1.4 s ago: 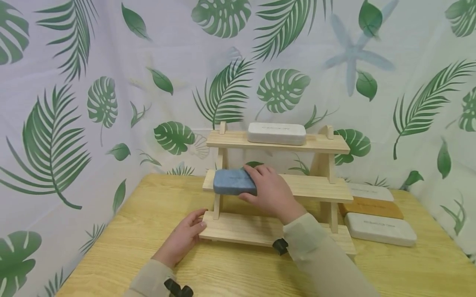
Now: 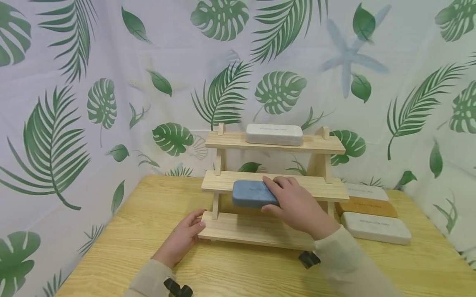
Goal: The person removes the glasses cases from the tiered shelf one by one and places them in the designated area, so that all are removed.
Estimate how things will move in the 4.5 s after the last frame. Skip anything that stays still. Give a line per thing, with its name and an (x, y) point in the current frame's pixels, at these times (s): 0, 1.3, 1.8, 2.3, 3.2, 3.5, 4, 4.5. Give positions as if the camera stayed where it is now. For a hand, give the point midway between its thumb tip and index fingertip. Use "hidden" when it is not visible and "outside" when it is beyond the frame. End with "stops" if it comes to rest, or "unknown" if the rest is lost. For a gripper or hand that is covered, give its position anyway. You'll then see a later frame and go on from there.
blue glasses case: (263, 194) (290, 202) (304, 203) (325, 206) (364, 219) (376, 225) (405, 236) (415, 247)
right hand: (268, 189) (294, 197) (306, 197) (326, 202) (360, 213) (372, 217) (398, 227) (405, 240)

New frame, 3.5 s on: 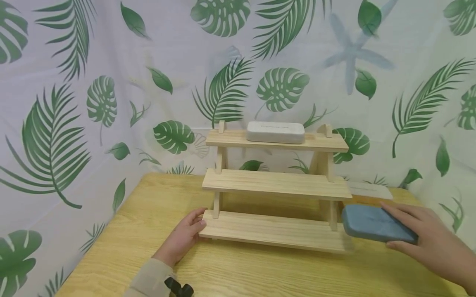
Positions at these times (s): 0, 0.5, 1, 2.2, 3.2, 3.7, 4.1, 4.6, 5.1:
blue glasses case: (380, 224) (410, 235) (420, 244) (387, 236) (389, 235) (384, 236) (383, 242) stops
right hand: (376, 217) (402, 227) (409, 240) (379, 238) (378, 233) (379, 233) (372, 219) (360, 202) (343, 191)

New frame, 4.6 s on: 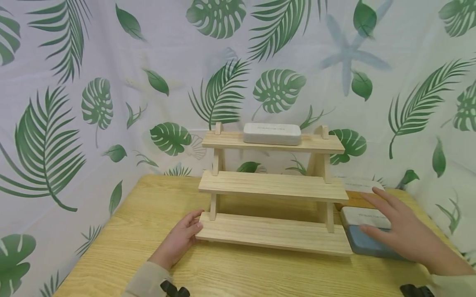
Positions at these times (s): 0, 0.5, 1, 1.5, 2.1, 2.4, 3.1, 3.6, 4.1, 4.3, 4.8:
right hand: (357, 203) (339, 193) (322, 172) (308, 154) (291, 132) (284, 131) (280, 125) (275, 130) (276, 133) stops

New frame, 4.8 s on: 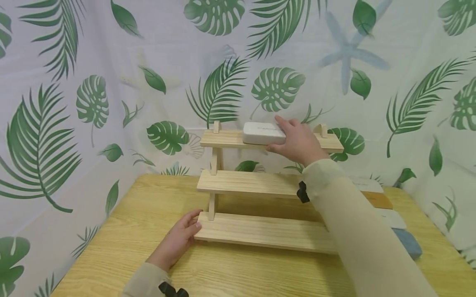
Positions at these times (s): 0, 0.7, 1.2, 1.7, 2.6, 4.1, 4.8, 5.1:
white glasses case: (272, 134) (273, 137) (275, 140) (279, 145) (295, 164) (334, 206) (357, 221) (364, 228)
right hand: (275, 134) (275, 138) (277, 141) (282, 147) (296, 164) (332, 204) (354, 218) (358, 222)

